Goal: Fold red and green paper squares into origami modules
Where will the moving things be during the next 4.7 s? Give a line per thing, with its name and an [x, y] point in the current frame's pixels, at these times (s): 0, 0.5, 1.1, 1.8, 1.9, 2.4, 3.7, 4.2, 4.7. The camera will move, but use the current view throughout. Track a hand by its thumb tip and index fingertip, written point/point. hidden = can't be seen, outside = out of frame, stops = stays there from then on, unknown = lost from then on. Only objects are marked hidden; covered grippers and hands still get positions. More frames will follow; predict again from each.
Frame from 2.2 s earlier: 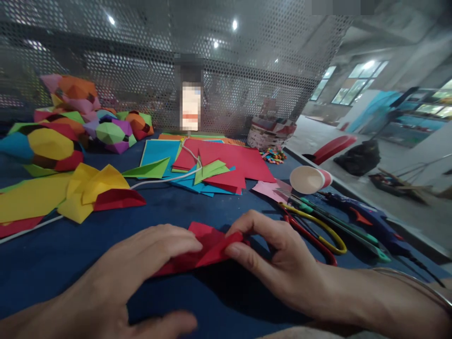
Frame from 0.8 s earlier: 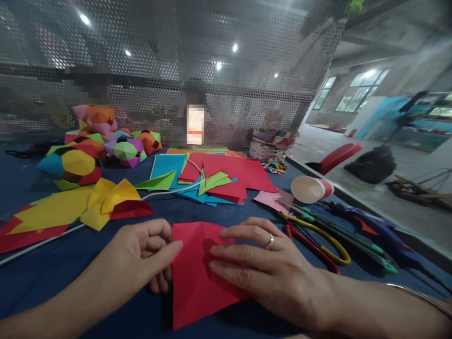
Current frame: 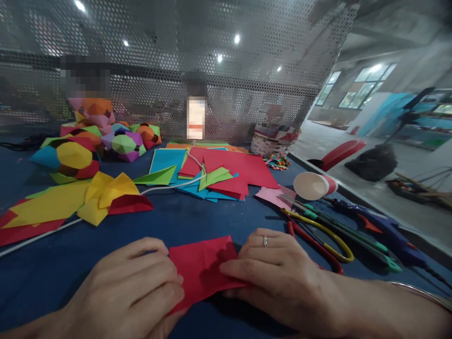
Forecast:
red paper square: [203, 270] [204, 265] [203, 263] [203, 263] [203, 264] [207, 261] [204, 263] [203, 263] [214, 240]
left hand: [167, 288]/[184, 301] [177, 254]/[166, 282] [175, 249]/[163, 281] [173, 253]/[168, 269] [170, 261]/[188, 257] [193, 279]/[209, 289] unknown
right hand: [223, 288]/[218, 275] [213, 251]/[232, 261] [214, 248]/[227, 250] [214, 246]/[227, 249] [215, 247]/[228, 250] [213, 255]/[220, 240] [231, 277]/[216, 228] [230, 265]/[228, 249] [223, 294]/[221, 266]

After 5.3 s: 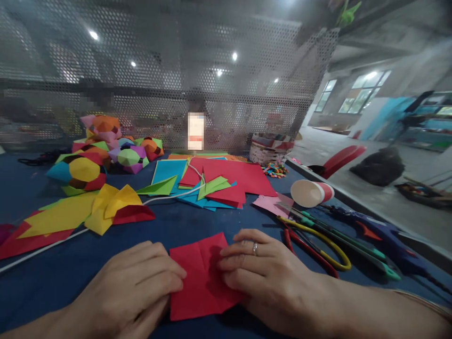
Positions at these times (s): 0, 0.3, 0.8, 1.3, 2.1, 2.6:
red paper square: [203, 277] [201, 278] [202, 296] [200, 277] [203, 278] [203, 281]
left hand: [162, 276]/[184, 294] [164, 289]/[182, 305] [148, 310]/[169, 318] [173, 262]/[161, 286] [173, 262]/[164, 281] [173, 266]/[165, 280]
right hand: [231, 284]/[221, 294] [224, 299]/[225, 304] [226, 300]/[225, 308] [218, 268]/[244, 281] [219, 268]/[228, 262] [225, 270]/[228, 260]

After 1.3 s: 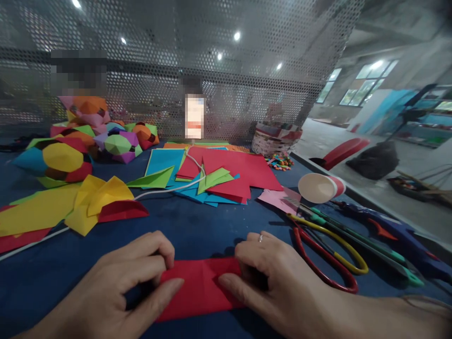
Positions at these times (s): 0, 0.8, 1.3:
left hand: [168, 270]/[154, 300] [168, 268]/[158, 292] [169, 271]/[159, 289]
right hand: [220, 273]/[252, 290] [222, 272]/[232, 267] [228, 275]/[233, 265]

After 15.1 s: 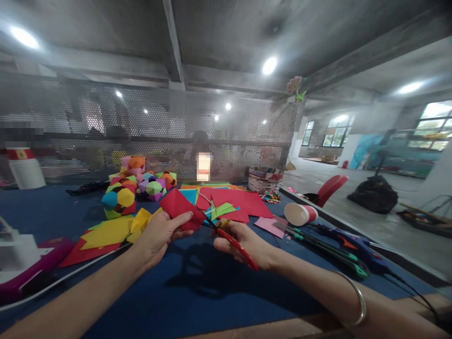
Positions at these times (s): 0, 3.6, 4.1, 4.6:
red paper square: [182, 209] hidden hidden [191, 217]
scissors with red and yellow handles: [229, 237] [232, 243] [233, 238] [286, 248]
right hand: [203, 249]/[221, 242] [201, 248]/[227, 247] [205, 235]/[227, 245] [282, 239]/[273, 237]

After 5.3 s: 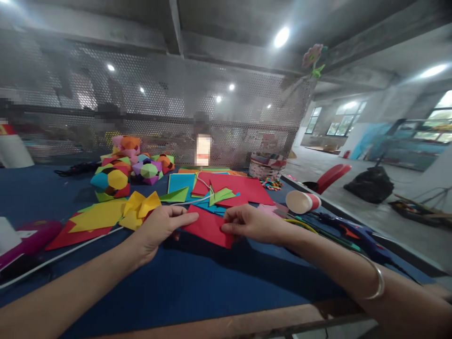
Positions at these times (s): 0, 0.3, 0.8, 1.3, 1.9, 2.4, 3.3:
red paper square: [209, 226] [224, 248] [223, 255] [219, 255] [225, 255] [218, 253] [209, 262]
left hand: [200, 214]/[192, 224] [206, 237]/[205, 240] [216, 279]/[225, 277] [214, 291]/[221, 284] [212, 290]/[222, 281] [210, 283]/[233, 277] [168, 300]/[194, 291]
right hand: [212, 233]/[227, 235] [239, 244]/[242, 248] [227, 255]/[225, 243] [227, 273]/[236, 264] [234, 251]/[243, 246] [223, 273]/[228, 265] [222, 273]/[227, 265]

